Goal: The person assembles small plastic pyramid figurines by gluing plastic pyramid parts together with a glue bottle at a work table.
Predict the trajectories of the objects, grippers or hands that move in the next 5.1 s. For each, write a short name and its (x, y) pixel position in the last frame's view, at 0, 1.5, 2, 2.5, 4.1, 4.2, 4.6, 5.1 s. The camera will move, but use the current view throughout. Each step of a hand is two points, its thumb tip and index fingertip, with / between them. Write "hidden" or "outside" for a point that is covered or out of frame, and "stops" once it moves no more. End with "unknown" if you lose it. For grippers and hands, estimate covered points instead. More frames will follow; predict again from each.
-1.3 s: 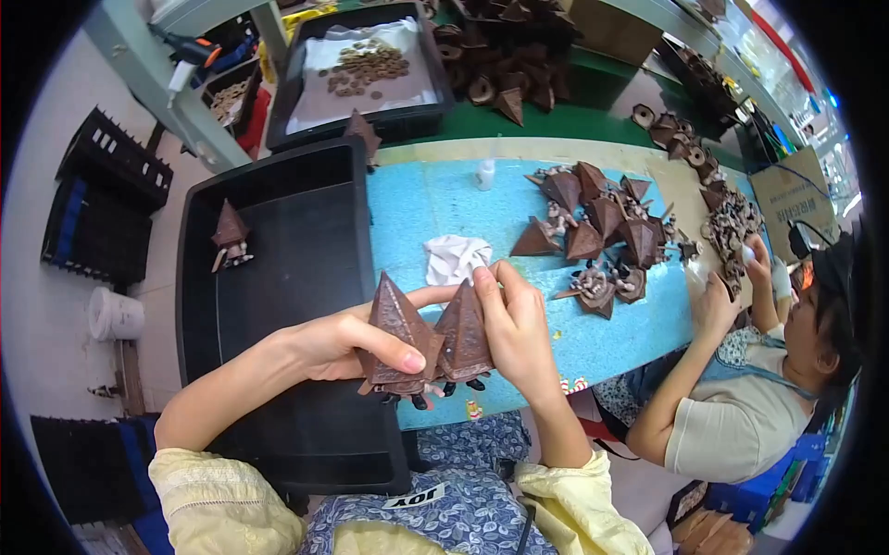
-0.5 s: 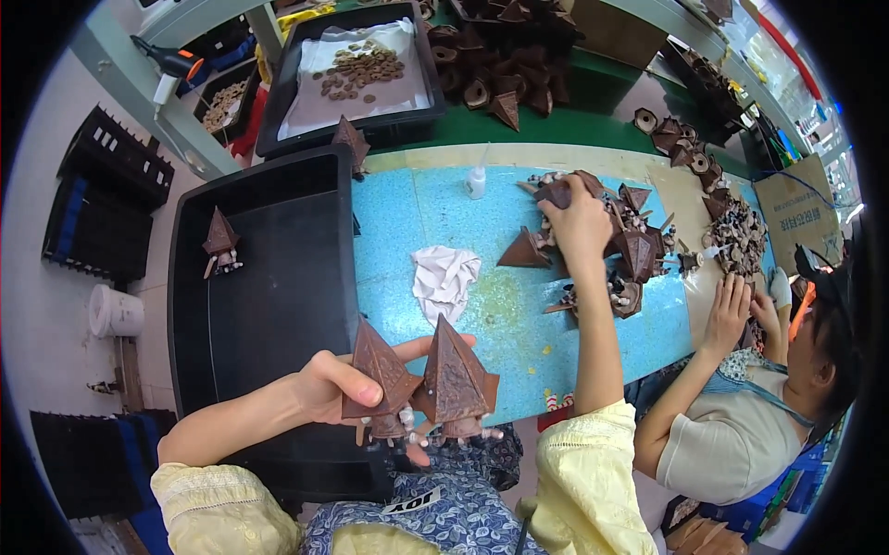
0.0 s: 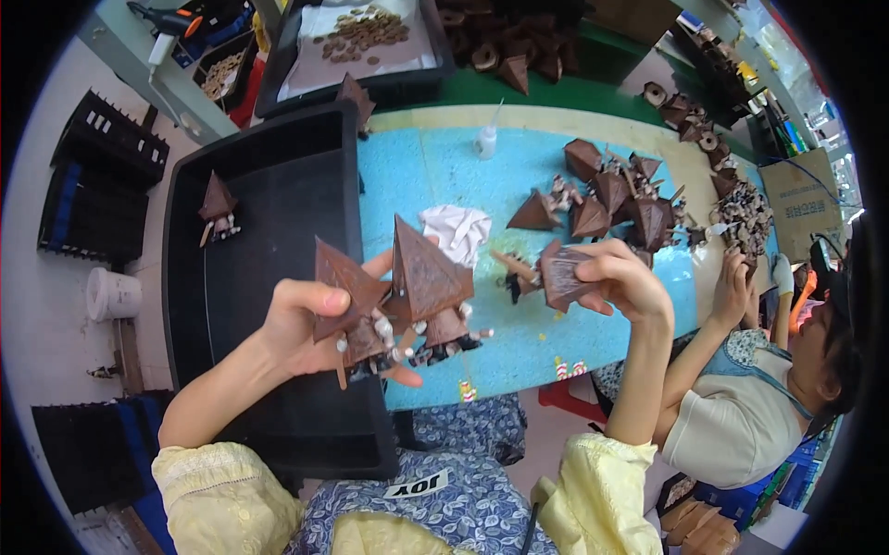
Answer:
brown pyramid-head figurine: (351, 305) (428, 270) (405, 248) (405, 248) (405, 248) (405, 248) (405, 248) (416, 268)
brown pyramid-head figurine: (429, 289) (468, 284) hidden hidden (473, 280) stops
brown pyramid-head figurine: (558, 275) (556, 284) (462, 276) (456, 297) (499, 346) (465, 330) hidden hidden
left hand: (333, 303)/(417, 250) (454, 269)/(443, 252) (460, 244)/(490, 248) (433, 244)/(486, 273) (472, 452)/(471, 391) (460, 444)/(460, 391) (410, 420)/(412, 379) (411, 252)/(419, 219)
right hand: (581, 267)/(557, 273) (574, 299)/(559, 280) (509, 327)/(510, 268) (466, 332)/(511, 295) (497, 342)/(492, 342) (465, 314)/(468, 317) (441, 309)/(442, 304) (499, 312)/(525, 285)

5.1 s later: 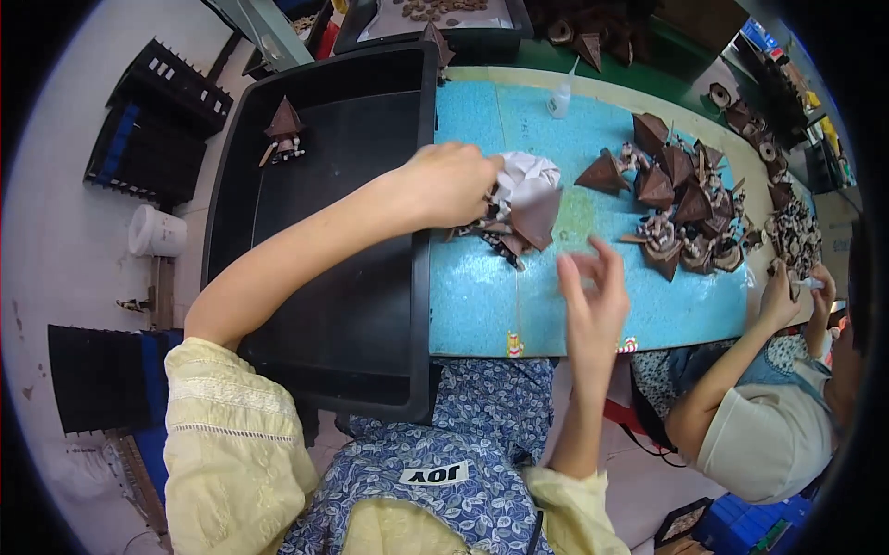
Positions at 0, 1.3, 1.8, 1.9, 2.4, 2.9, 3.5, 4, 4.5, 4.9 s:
brown pyramid-head figurine: (479, 208) (469, 42) (528, 138) (534, 154) (598, 249) (616, 252) (592, 265) (583, 267) (593, 269) (631, 277)
brown pyramid-head figurine: (529, 222) (507, 104) (544, 172) (552, 198) (603, 299) (614, 301) (609, 316) (601, 318) (608, 318) (636, 330)
brown pyramid-head figurine: (436, 47) (436, 47) (436, 47) (436, 47) (424, 69) (466, 44) (514, 237) (504, 225) stops
brown pyramid-head figurine: (650, 133) (650, 133) (650, 133) (650, 133) (650, 133) (650, 133) (650, 133) (663, 167) (632, 171) (582, 245)
left hand: (477, 189)/(488, 158) (466, 83)/(492, 44) (485, 156)/(516, 87) (479, 170)/(523, 100) (440, 60)/(423, 33) (465, 61)/(478, 37) (545, 213)/(526, 180) (649, 164)/(682, 170) (633, 139)/(646, 158) (595, 219)/(598, 228)
right hand: (559, 261)/(587, 241) (503, 89)/(508, 87) (520, 163)/(521, 135) (525, 179)/(522, 156) (609, 271)/(584, 254) (618, 274)/(601, 254) (599, 278)/(595, 269) (584, 284)/(583, 269) (591, 285)/(589, 270) (631, 300)/(625, 284)

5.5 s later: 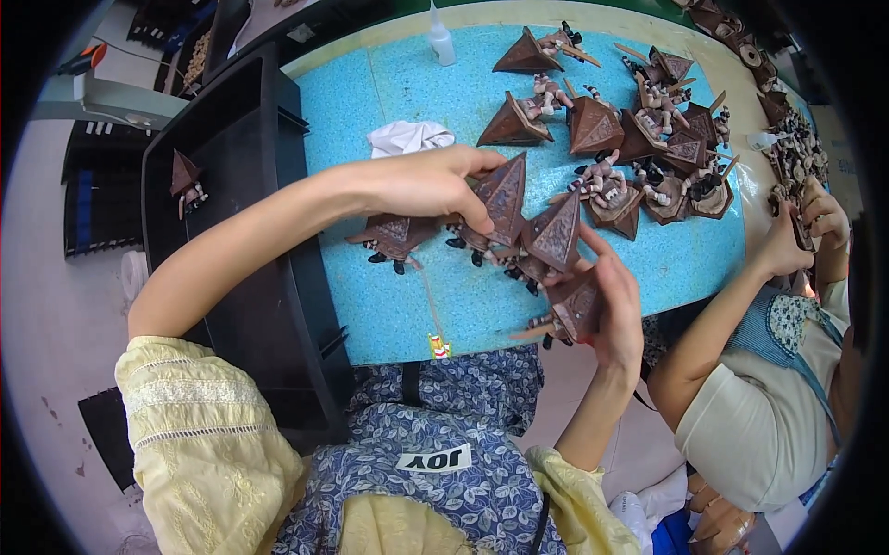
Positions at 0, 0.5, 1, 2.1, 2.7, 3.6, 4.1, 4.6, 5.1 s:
brown pyramid-head figurine: (549, 239) (510, 182) (510, 182) (510, 182) (510, 182) (510, 182) (524, 170) (460, 357) (400, 478)
brown pyramid-head figurine: (574, 308) (564, 287) (553, 271) (561, 240) (525, 354) (523, 374) (576, 385) (586, 432) hidden
brown pyramid-head figurine: (396, 234) (396, 234) (396, 234) (396, 234) (396, 234) (455, 303) (528, 333) (560, 383) hidden
brown pyramid-head figurine: (495, 205) (483, 211) (444, 146) (422, 350) (449, 338) (456, 387) (518, 414) (531, 448) hidden
left hand: (491, 233)/(516, 180) (443, 218)/(492, 188) (377, 189)/(483, 113) (432, 349)/(457, 318) (448, 343)/(466, 298) (478, 324)/(447, 293) (505, 198)/(481, 144) (450, 387)/(476, 326) (406, 501)/(408, 465)
right hand: (589, 259)/(573, 232) (597, 277)/(578, 230) (564, 265)/(568, 216) (548, 251)/(593, 236) (479, 389)/(526, 299) (509, 420)/(500, 315) (568, 356)/(524, 357) (583, 426)/(550, 395) (501, 246)/(488, 258)

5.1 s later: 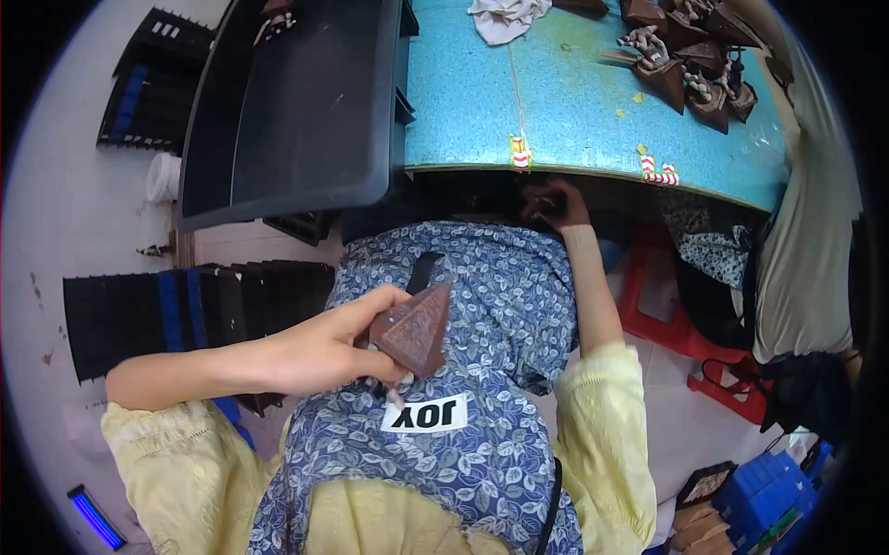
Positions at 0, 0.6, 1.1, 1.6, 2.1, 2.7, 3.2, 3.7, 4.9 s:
brown pyramid-head figurine: (413, 334) (459, 203) hidden hidden hidden hidden hidden hidden hidden
brown pyramid-head figurine: (592, 7) (592, 7) (592, 7) (592, 7) (612, 24) (487, 17) (429, 18) (503, 14) hidden
brown pyramid-head figurine: (658, 71) (658, 71) (658, 71) (630, 59) (524, 64) stops
brown pyramid-head figurine: (708, 100) (708, 100) (708, 100) (708, 100) (710, 120) (642, 104) stops
brown pyramid-head figurine: (740, 96) (740, 96) (740, 96) (740, 96) (732, 91) (639, 46) stops
brown pyramid-head figurine: hidden hidden hidden hidden hidden hidden (715, 51) (679, 38) (692, 45)
left hand: (409, 376)/(425, 330) (461, 193)/(464, 192) (419, 312)/(442, 291) (422, 84)/(471, 58) (579, 52)/(623, 28) outside/(505, 11) outside/(486, 4) (514, 13)/outside outside
right hand: (557, 181)/(542, 191) (550, 190)/(554, 179) (609, 243)/(610, 230) (616, 92)/(632, 55) (709, 76)/(734, 82) (692, 10)/(716, 17) (712, 22)/(732, 41) outside/(687, 15) outside

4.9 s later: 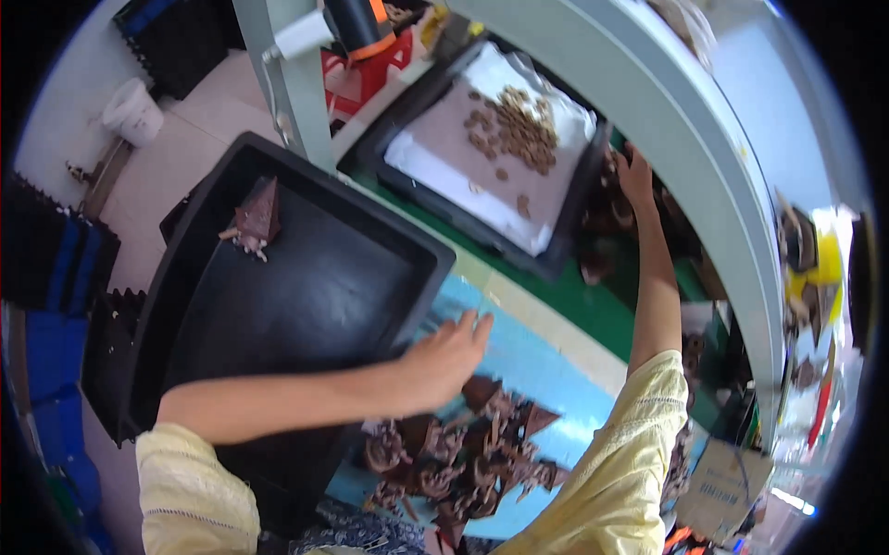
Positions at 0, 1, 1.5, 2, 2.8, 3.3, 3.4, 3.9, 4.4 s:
brown pyramid-head figurine: (545, 476) (545, 476) (545, 476) (545, 476) (545, 476) (545, 476) (550, 489) (529, 432) (529, 432)
heap of brown pyramid shells: (611, 208) (633, 307) (633, 307) (633, 307) (650, 325) (658, 352) stops
left hand: (459, 374)/(493, 326) (484, 266)/(489, 243) (511, 270)/(508, 250) (494, 267)/(499, 246) (484, 255)/(493, 237) (508, 254)/(555, 233) (500, 314)/(545, 298) (399, 475)/(452, 446) (410, 482)/(453, 460)
right hand: (641, 150)/(654, 134) (617, 189)/(628, 169) (670, 219)/(685, 227) (577, 250)/(597, 209) (616, 315)/(630, 300) (604, 447)/(627, 444) (567, 458)/(586, 452) (500, 517)/(541, 515) (500, 504)/(490, 499)

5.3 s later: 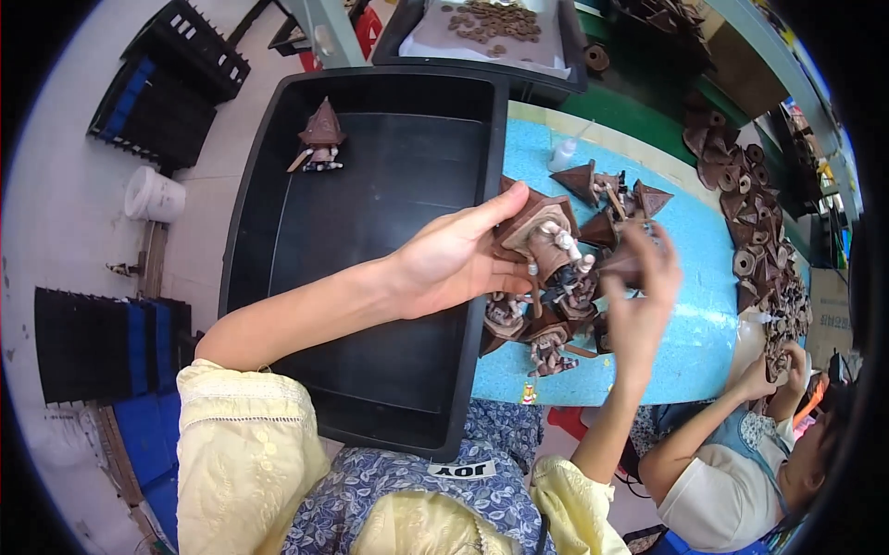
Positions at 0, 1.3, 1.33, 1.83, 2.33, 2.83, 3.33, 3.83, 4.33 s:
brown pyramid-head figurine: (545, 239) (472, 288) (472, 288) (426, 314) (318, 204) (308, 184) (317, 200) stops
brown pyramid-head figurine: (628, 261) (690, 294) stops
brown pyramid-head figurine: hidden (583, 267) (583, 267) (583, 267) (583, 267) (583, 267) (627, 280) (582, 272) (543, 318)
left hand: (512, 186)/(555, 216) (454, 200)/(531, 255) (454, 204)/(533, 259) (416, 246)/(466, 254) (353, 225)/(339, 191) (330, 202)/(322, 157) (579, 286)/(605, 224) (578, 198)/(594, 244) (562, 231)/(585, 244)
right hand: (621, 269)/(641, 228) (506, 333)/(524, 309) (493, 326)/(503, 306) (450, 343)/(480, 334) (499, 329)/(521, 310) (624, 322)/(635, 313) (624, 276)/(646, 252) (573, 308)/(583, 285) (546, 326)/(570, 304)

